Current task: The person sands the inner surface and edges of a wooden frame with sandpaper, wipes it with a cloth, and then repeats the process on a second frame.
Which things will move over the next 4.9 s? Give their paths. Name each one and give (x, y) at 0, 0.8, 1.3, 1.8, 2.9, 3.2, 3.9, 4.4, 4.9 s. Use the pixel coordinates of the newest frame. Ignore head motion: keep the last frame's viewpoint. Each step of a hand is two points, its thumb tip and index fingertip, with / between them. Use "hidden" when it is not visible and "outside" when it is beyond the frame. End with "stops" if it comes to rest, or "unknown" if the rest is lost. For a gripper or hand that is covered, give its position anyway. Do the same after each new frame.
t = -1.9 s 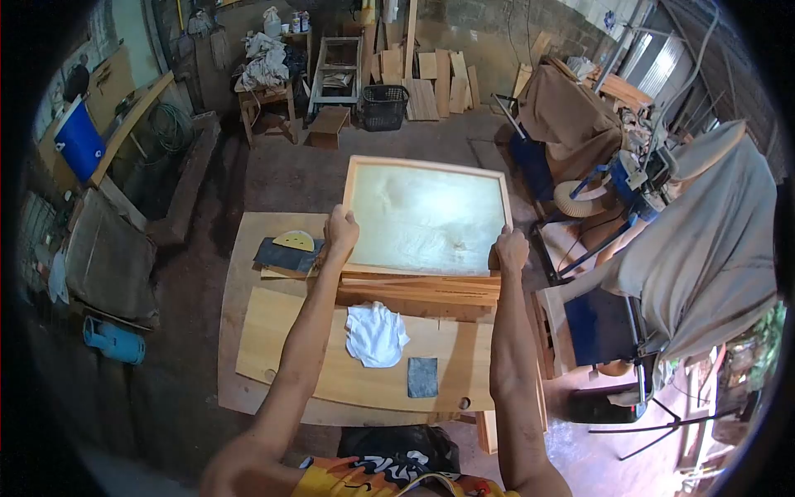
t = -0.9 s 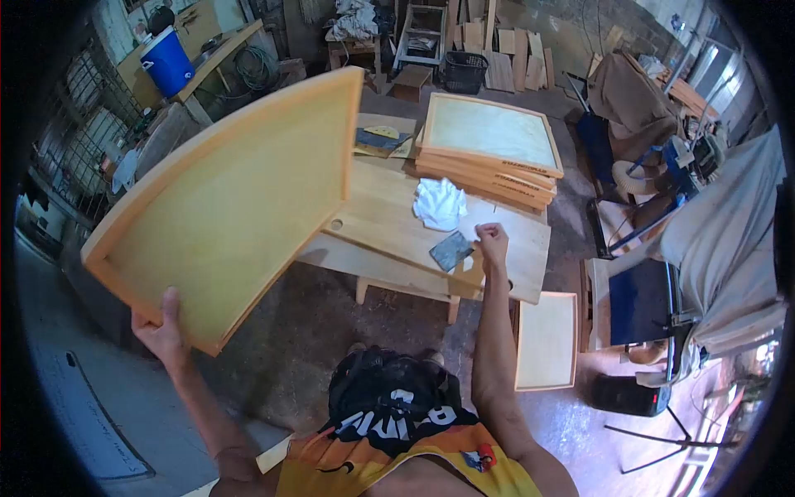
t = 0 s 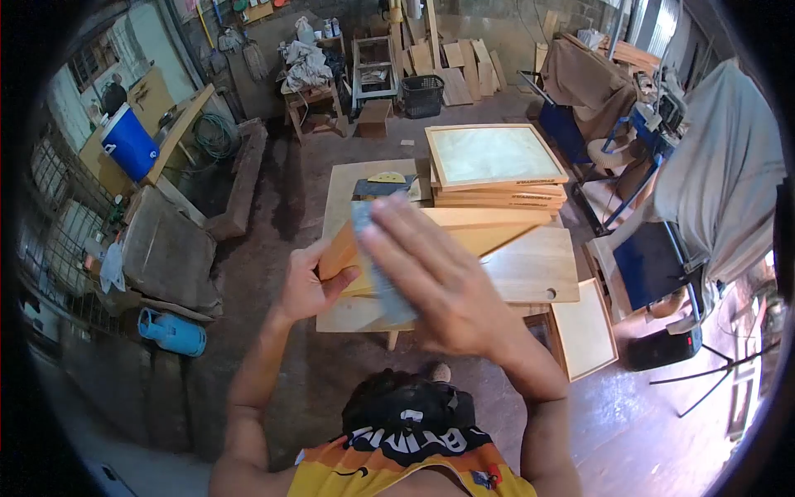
wooden frame with plywood panel: (453, 240) (359, 215) (391, 212) (420, 201) (447, 179) (405, 229) (409, 237) (416, 202) (418, 175)
gray sandpaper piece: (379, 255) (311, 192) (562, 296) (484, 151) (615, 238) (502, 211) (304, 194) (592, 273) (491, 156)
left hand: (359, 272)/(350, 252) (304, 212)/(300, 198) (317, 161)/(312, 151) (411, 174)/(421, 146) (470, 145)/(465, 124) (486, 220)/(485, 206) (335, 216)/(329, 196) (336, 145)/(324, 133) (418, 161)/(413, 133)
right hand: (406, 291)/(376, 225) (312, 228)/(299, 190) (557, 299)/(567, 281) (497, 175)/(496, 132) (611, 240)/(619, 209) (511, 224)/(508, 189) (313, 208)/(306, 178) (594, 279)/(598, 263) (505, 176)/(499, 135)

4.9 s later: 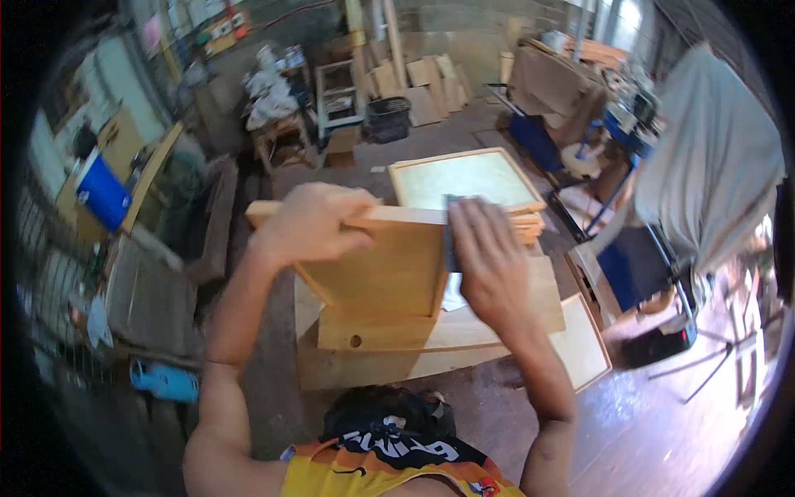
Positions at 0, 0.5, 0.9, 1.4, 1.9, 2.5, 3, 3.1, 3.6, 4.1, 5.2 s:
wooden frame with plywood panel: (373, 261) (339, 247) (357, 251) (347, 295) (322, 310) (278, 300) (260, 287) (261, 283) (257, 311) (276, 302) (237, 321)
gray sandpaper piece: (453, 232) (228, 231) (538, 252) (285, 231) (364, 228) (279, 203) (369, 179) (401, 185) (423, 177) (254, 257) (306, 205)
left hand: (371, 244)/(363, 211) (269, 231)/(267, 213) (285, 238)/(291, 222) (255, 243)/(276, 231) (233, 256)/(261, 252) (246, 261)/(253, 208) (206, 295)/(199, 239) (194, 306)/(183, 253) (114, 297)/(182, 266) (222, 309)/(231, 253) (181, 327)/(184, 236)
right hand: (470, 253)/(461, 208) (238, 251)/(220, 214) (554, 259)/(540, 223) (304, 254)/(271, 216) (372, 252)/(351, 204) (302, 222)/(276, 175) (366, 215)/(370, 166) (398, 215)/(409, 177) (419, 188)/(423, 173) (299, 278)/(255, 247) (323, 238)/(307, 184)

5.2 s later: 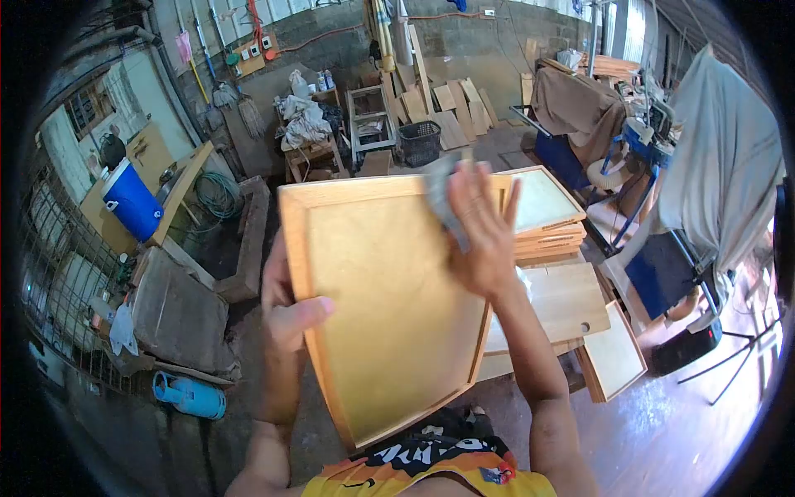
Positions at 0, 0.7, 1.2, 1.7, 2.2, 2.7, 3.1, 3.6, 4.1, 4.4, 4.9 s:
wooden frame with plywood panel: (391, 298) (409, 323) (421, 316) (392, 311) (402, 345) (430, 344) (429, 344) (438, 350) (436, 346) (436, 347) (446, 353)
gray sandpaper piece: (445, 196) (394, 179) (346, 232) (499, 223) (406, 266) (414, 284) (415, 297) (413, 303) (394, 400) (434, 293) (425, 352)
left hand: (325, 307)/(318, 217) (363, 271)/(377, 233) (347, 278)/(345, 225) (284, 296)/(288, 279) (345, 378)/(348, 375) (372, 401)/(382, 406) (364, 392)/(384, 401) (369, 402)/(387, 404) (371, 400)/(385, 401) (367, 387)/(369, 388) (430, 271)/(434, 269)
right hand: (455, 227)/(452, 177) (416, 208)/(420, 189) (394, 260)/(357, 217) (503, 248)/(510, 226) (409, 274)/(407, 271) (417, 293)/(417, 279) (407, 308)/(406, 291) (416, 315)/(411, 299) (399, 418)/(385, 396) (431, 302)/(427, 287) (418, 369)/(416, 346)

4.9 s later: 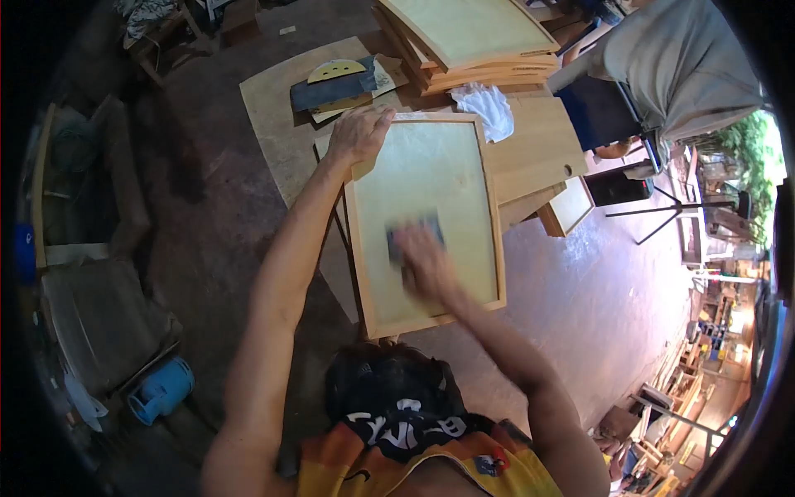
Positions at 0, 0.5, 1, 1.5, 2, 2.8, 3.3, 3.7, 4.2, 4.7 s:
wooden frame with plywood panel: (422, 221) (414, 222) (421, 224) (424, 219) (418, 218) (422, 221) (423, 227) (417, 224) (387, 269) (442, 225)
gray sandpaper piece: (414, 237) (428, 134) (459, 213) (451, 254) (453, 139) (472, 202) (528, 319) (526, 251) (422, 124) (382, 157)
left hand: (389, 115)/(387, 110) (400, 121)/(396, 114) (401, 117)/(393, 110) (415, 115)/(399, 108) (414, 119)/(398, 112) (421, 121)/(394, 110) (418, 124)/(393, 109) (365, 167)/(351, 169) (402, 351)/(388, 339) (364, 218)/(357, 208)
right hand: (410, 262)/(401, 233) (415, 152)/(411, 127) (462, 230)/(452, 207) (447, 269)/(437, 249) (456, 156)/(454, 131) (484, 220)/(477, 195) (507, 326)/(513, 313) (534, 250)/(525, 241) (431, 143)/(419, 117) (373, 177)/(367, 155)

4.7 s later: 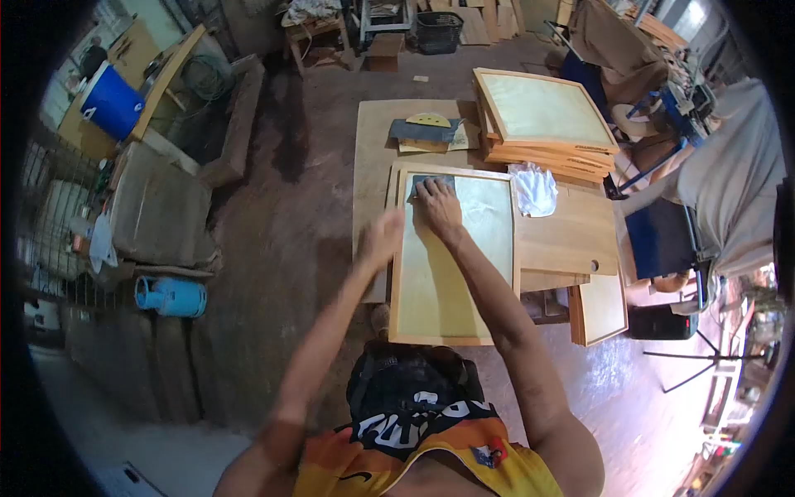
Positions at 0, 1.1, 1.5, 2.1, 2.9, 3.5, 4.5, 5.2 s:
gray sandpaper piece: (432, 189) (432, 225) (450, 195) (467, 231) (477, 196) (493, 219) (482, 194) (479, 204)
left hand: (398, 220)/(398, 215) (425, 166)/(415, 165) (427, 163)/(420, 164) (441, 165)/(442, 164) (459, 172)/(450, 167) (462, 175)/(453, 171) (462, 174)/(449, 168) (457, 175)/(447, 167)
right hand: (420, 201)/(422, 183) (417, 244)/(410, 219) (434, 203)/(430, 185) (460, 241)/(452, 220) (468, 205)/(465, 186) (493, 231)/(491, 212) (492, 194)/(494, 182) (488, 213)/(483, 194)

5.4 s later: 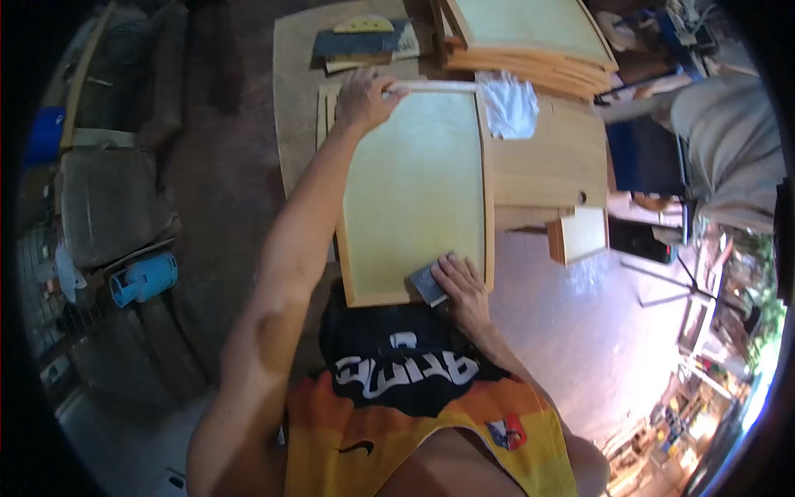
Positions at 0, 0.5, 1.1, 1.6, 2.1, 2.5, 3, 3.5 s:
wooden frame with plywood panel: (414, 193) (419, 191) (410, 188) (396, 183) (408, 187) (414, 191) (411, 186) (409, 193)
gray sandpaper piece: (434, 282) (455, 246) (428, 275) (387, 235) (369, 262) (391, 159) (365, 110) (371, 124)
left hand: (406, 92)/(391, 82) (410, 92)/(390, 83) (356, 91)/(345, 84) (339, 90)/(339, 86) (344, 91)/(343, 86) stops
right hand: (449, 290)/(436, 268) (473, 255)/(467, 228) (438, 286)/(429, 264) (395, 258)/(378, 227) (383, 271)/(367, 254) (407, 239)/(405, 207) (344, 147)/(355, 112) (371, 160)/(369, 119)

